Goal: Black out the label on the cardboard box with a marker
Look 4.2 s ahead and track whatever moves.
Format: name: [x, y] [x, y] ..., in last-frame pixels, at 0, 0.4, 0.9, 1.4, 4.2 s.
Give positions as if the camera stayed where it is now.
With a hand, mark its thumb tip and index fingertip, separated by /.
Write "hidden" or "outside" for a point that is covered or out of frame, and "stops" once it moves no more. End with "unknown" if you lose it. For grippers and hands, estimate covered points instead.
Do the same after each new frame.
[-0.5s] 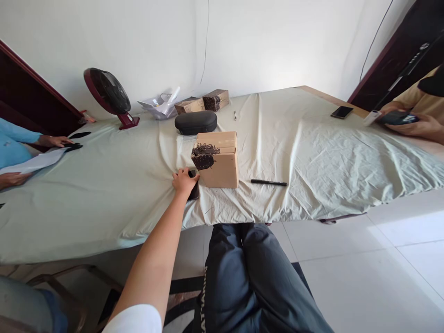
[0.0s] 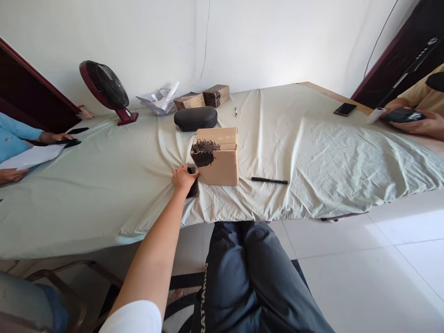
cardboard box with black scribble: [216, 157] [216, 157] [216, 157] [220, 162] [224, 165]
left hand: [197, 171]/[191, 170] [197, 171]/[191, 170] [198, 171]/[192, 170] [205, 162]/[198, 153] [207, 177]/[189, 155]

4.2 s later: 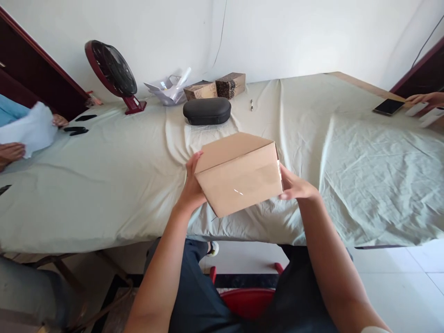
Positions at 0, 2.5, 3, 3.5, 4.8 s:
cardboard box with black scribble: [239, 173] [253, 153] [265, 150] [230, 172] [238, 174]
left hand: [218, 184]/[198, 158] [232, 195]/[200, 155] [227, 196]/[211, 159] unknown
right hand: [282, 193]/[257, 148] [287, 174]/[272, 148] [270, 186]/[265, 159] [245, 191]/[256, 162] [252, 203]/[241, 177]

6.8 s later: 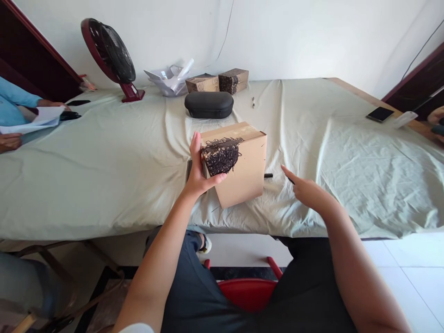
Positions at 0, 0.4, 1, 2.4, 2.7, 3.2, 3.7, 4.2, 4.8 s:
black marker pen: [291, 179] [297, 160] [271, 172] [278, 175] [276, 176] [279, 177] [291, 170] [287, 181] [289, 179]
left hand: [226, 180]/[198, 134] [227, 174]/[198, 133] [223, 170]/[197, 132] [219, 174]/[194, 134] unknown
right hand: [290, 185]/[282, 173] [279, 150]/[275, 149] [258, 156]/[257, 157] [279, 177]/[272, 173] [276, 179]/[269, 174] [264, 174]/[261, 172] [282, 164]/[287, 174] [269, 176]/[272, 177] [264, 176]/[268, 178]

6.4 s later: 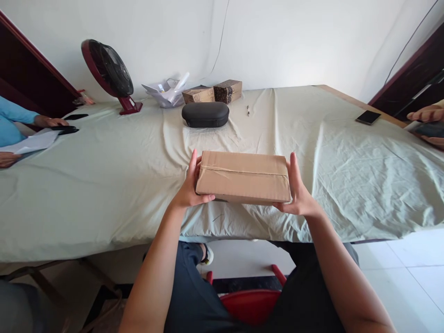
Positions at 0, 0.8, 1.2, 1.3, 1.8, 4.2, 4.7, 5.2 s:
cardboard box with black scribble: [243, 177] [247, 167] [264, 161] [261, 161] [255, 164] hidden [248, 169] [253, 174]
black smartphone: [197, 189] [197, 189] [196, 183] [196, 183] [182, 180] [175, 179] [171, 171] [235, 172]
left hand: [214, 199]/[194, 150] [232, 207]/[221, 162] [207, 183]/[195, 170] [203, 184]/[193, 170] [191, 183]/[181, 174] [184, 178]/[168, 174] [181, 164]/[157, 164] [237, 172]/[197, 132]
right hand: [270, 208]/[291, 150] [260, 204]/[259, 171] [266, 188]/[265, 167] [265, 190]/[266, 166] [263, 191]/[266, 164] unknown

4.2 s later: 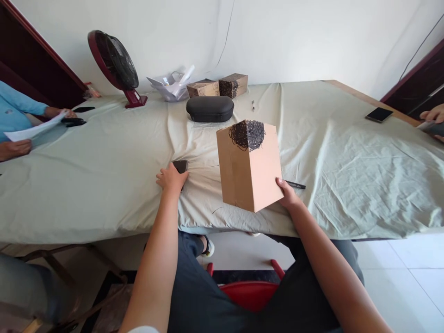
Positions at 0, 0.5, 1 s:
black smartphone: [178, 171] [175, 164] [225, 165]
left hand: [187, 172]/[172, 167] [185, 157]/[161, 157] [241, 165]/[202, 123]

